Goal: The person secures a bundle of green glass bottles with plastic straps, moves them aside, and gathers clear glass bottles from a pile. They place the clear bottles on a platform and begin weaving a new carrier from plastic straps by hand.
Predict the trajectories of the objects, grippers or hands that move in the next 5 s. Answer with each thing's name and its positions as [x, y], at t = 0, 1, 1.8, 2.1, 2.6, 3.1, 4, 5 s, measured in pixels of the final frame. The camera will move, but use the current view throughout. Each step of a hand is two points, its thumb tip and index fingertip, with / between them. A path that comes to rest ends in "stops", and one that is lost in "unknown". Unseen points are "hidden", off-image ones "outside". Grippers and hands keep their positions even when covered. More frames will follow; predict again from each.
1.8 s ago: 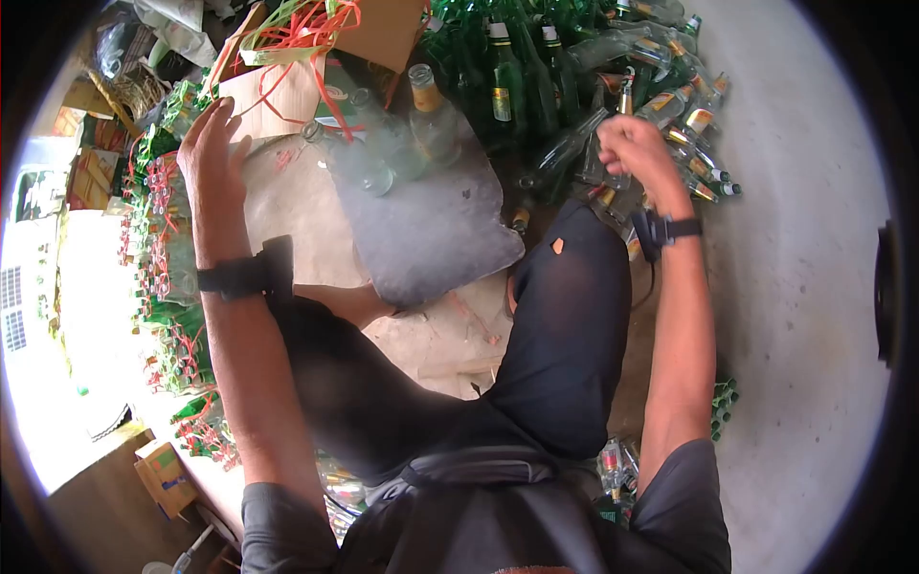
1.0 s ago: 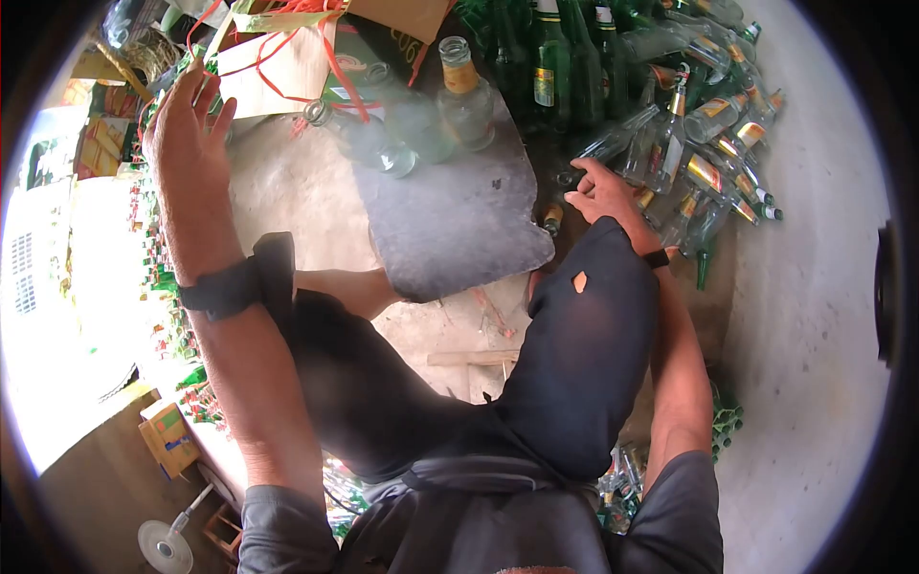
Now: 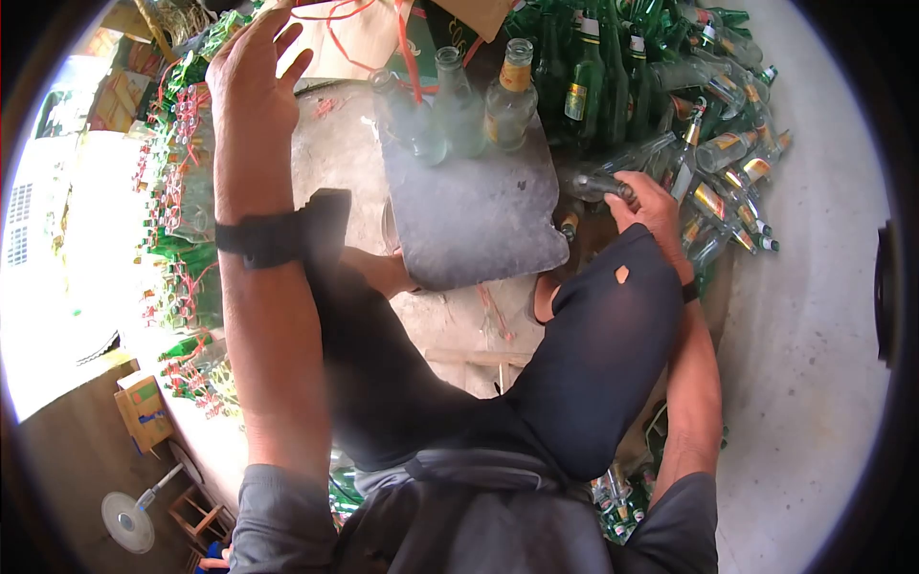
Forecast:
clear glass bottle: [597, 185] [475, 181] [411, 169] stops
clear bottle with yellow neck label: [570, 224] [570, 224] [570, 224] [570, 224] [570, 224] [572, 222] [593, 216] [635, 209]
left hand: [277, 6]/[277, 10] [260, 15]/[271, 14] [233, 25]/[256, 16] [233, 29]/[252, 22] [239, 30]/[248, 28] [257, 20]/[264, 20] [258, 21]/[264, 19] [285, 11]/[292, 10]
right hand: [612, 197]/[619, 175] [479, 186]/[476, 153] [397, 152]/[408, 137] [398, 157]/[406, 132] [604, 172]/[598, 164] [585, 241]/[578, 214] [586, 217]/[595, 203] [662, 205]/[670, 195]

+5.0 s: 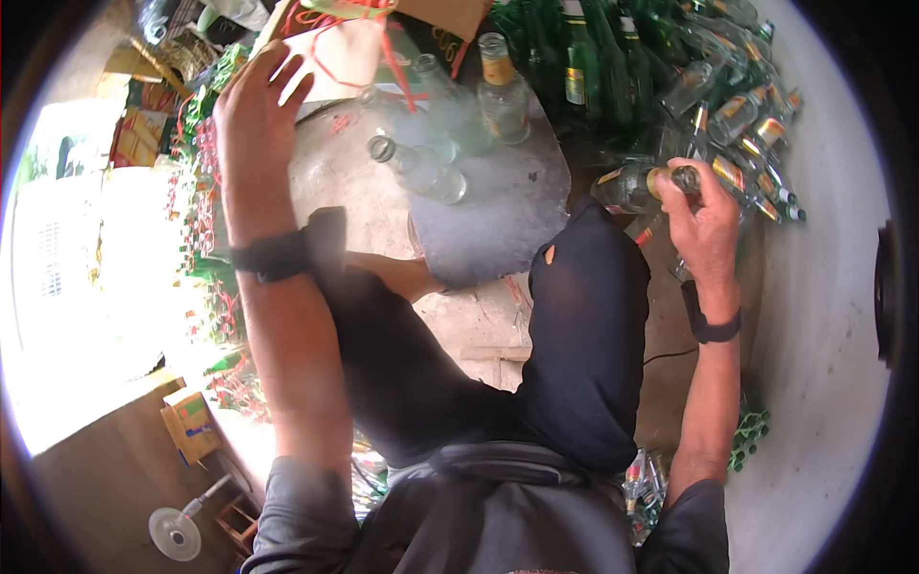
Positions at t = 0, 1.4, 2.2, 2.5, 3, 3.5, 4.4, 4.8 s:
clear bottle with yellow neck label: [639, 187] [466, 141] [464, 149] stops
clear glass bottle: [633, 143] [633, 143] [633, 143] [633, 143] [624, 176] [623, 202] [499, 166] [492, 149]
left hand: [269, 51]/[277, 47] [255, 61]/[270, 50] [269, 46]/[286, 36] stops
right hand: [662, 178]/[671, 167] [449, 143]/[466, 122] [654, 175]/[649, 151] [646, 172]/[639, 153] [620, 186]/[631, 182] [656, 203]/[670, 203] [551, 128]/[567, 112] [517, 107]/[533, 97]

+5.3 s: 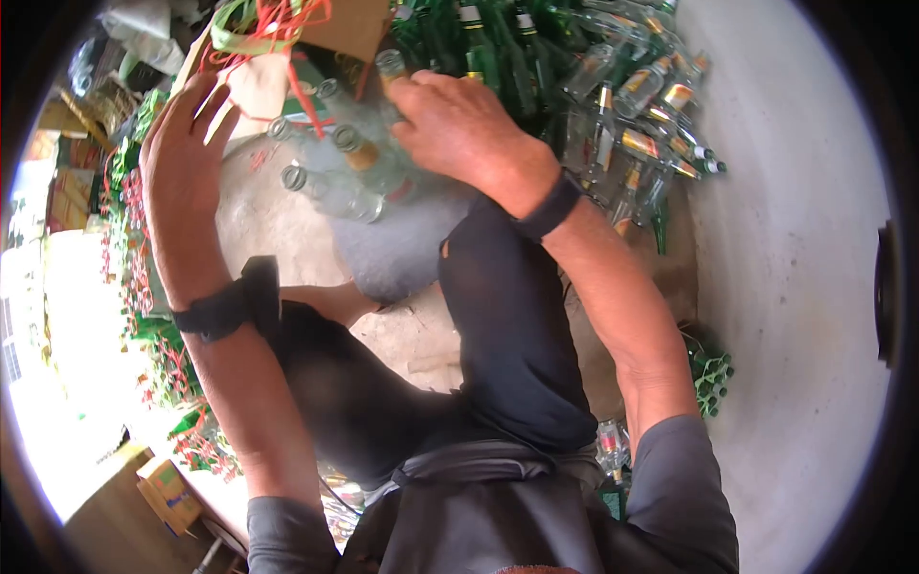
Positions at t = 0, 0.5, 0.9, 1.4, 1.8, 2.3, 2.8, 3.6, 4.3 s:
clear glass bottle: [414, 155] [430, 144] stops
clear glass bottle: [590, 70] [590, 70] [590, 70] [590, 70] [596, 61] [595, 58] [592, 69] [523, 93] [427, 161]
left hand: [179, 96]/[201, 77] [181, 91]/[198, 81] [179, 95]/[194, 82] [183, 90]/[201, 73] [199, 78]/[215, 64] [220, 67]/[233, 55] [234, 56]/[245, 49] [497, 50]/[468, 26] [427, 118]/[402, 94]
right hand: [410, 117]/[410, 104] [484, 163]/[487, 147] [586, 161]/[589, 160] [577, 101]/[585, 107] [565, 81]/[580, 95] [561, 72]/[572, 96] [572, 73]/[578, 85] [537, 176]/[556, 121] [538, 190]/[534, 145]

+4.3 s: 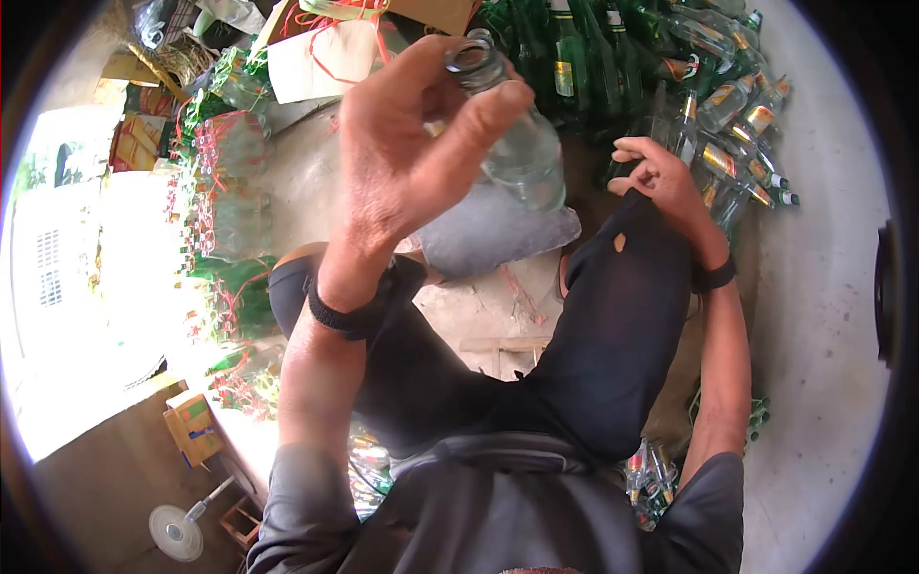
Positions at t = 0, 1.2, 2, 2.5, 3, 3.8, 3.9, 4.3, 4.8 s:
clear glass bottle: [514, 139] [429, 213] [440, 207] [437, 199] [417, 204] stops
clear bottle with yellow labels: [725, 105] [725, 105] [725, 105] [725, 105] [725, 105] [746, 125] [752, 131] [724, 83] [546, 234]
left hand: [517, 97]/[494, 71] [404, 205]/[399, 185] [411, 212]/[409, 189] [401, 215]/[401, 185] [436, 213]/[398, 171] [389, 208]/[358, 162] [361, 207]/[348, 164] [488, 93]/[453, 23] [350, 110]/[451, 61]
right hand: [616, 188]/[617, 143] [651, 238]/[641, 229] [712, 167]/[709, 167] [714, 122]/[715, 135] [706, 102]/[713, 116] [750, 150]/[736, 140] [750, 169]/[737, 150] [717, 204]/[722, 122] [613, 311]/[622, 207]

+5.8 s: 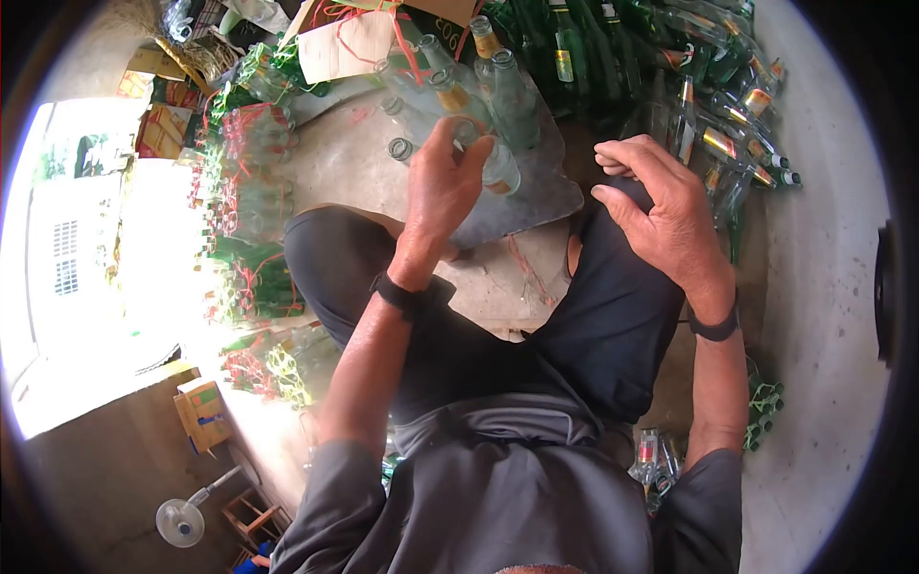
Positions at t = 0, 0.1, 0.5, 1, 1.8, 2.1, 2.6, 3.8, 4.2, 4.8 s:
clear bottle with yellow neck label: [684, 125] [684, 125] [684, 125] [684, 125] [684, 125] [684, 125] [684, 125] [685, 143] [682, 159] [561, 125]
left hand: [485, 142]/[481, 131] [484, 143]/[478, 131] [473, 137]/[464, 125] [472, 137]/[461, 124] [469, 139]/[453, 131] [471, 142]/[452, 122] [442, 184]/[431, 144] [388, 225]/[379, 209] [383, 238]/[380, 213] [383, 246]/[373, 225]
right hand: [604, 190]/[605, 152] [604, 190]/[605, 152] [607, 190]/[609, 156] [674, 174]/[673, 143] [700, 178]/[703, 149] [715, 159]/[710, 146] [697, 124]/[701, 121] [685, 111]/[698, 115] [693, 129]/[704, 125] [575, 118]/[566, 85]

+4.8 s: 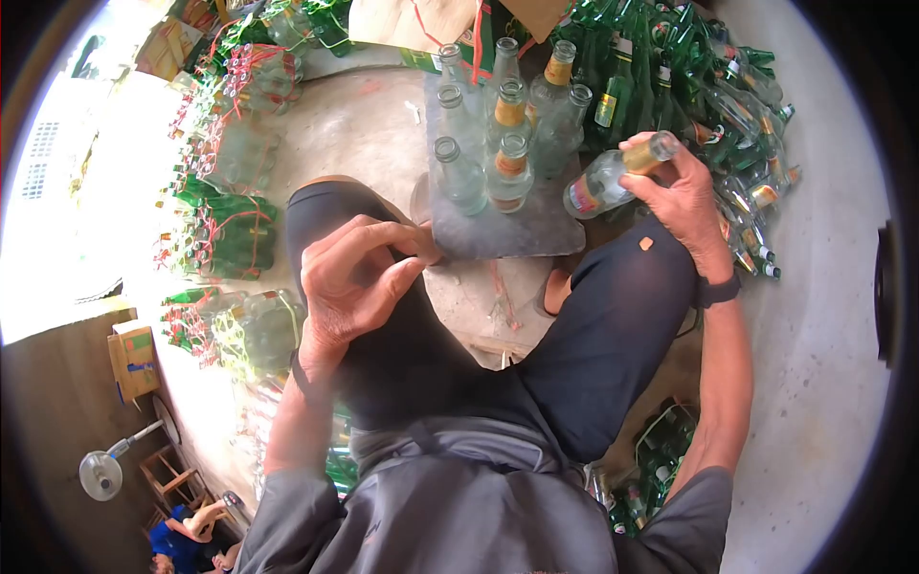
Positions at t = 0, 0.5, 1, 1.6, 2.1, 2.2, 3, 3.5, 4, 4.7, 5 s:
clear bottle with yellow neck label: [610, 179] [561, 169] [561, 174] [573, 171] [564, 176] stops
clear glass bottle: [668, 186] [668, 186] [668, 186] [668, 186] [668, 186] [668, 186] [668, 186] [668, 184] [687, 267] hidden hidden
left hand: [415, 256]/[411, 230] [415, 253]/[409, 229] [427, 258]/[416, 229] [420, 245]/[413, 219] [373, 246]/[368, 229] [375, 243]/[369, 227] [399, 232]/[371, 213] [423, 221]/[385, 214] [410, 236]/[389, 215] [387, 238]/[388, 221] [400, 244]/[396, 222]
right hand: [630, 180]/[634, 147] [572, 178]/[566, 146] [562, 184]/[558, 142] [581, 183]/[582, 143] [692, 239]/[689, 235] [686, 243]/[684, 241] [659, 195]/[676, 204] [660, 175]/[671, 177] [661, 260]/[680, 259] [639, 289]/[653, 287] [633, 309]/[640, 302]

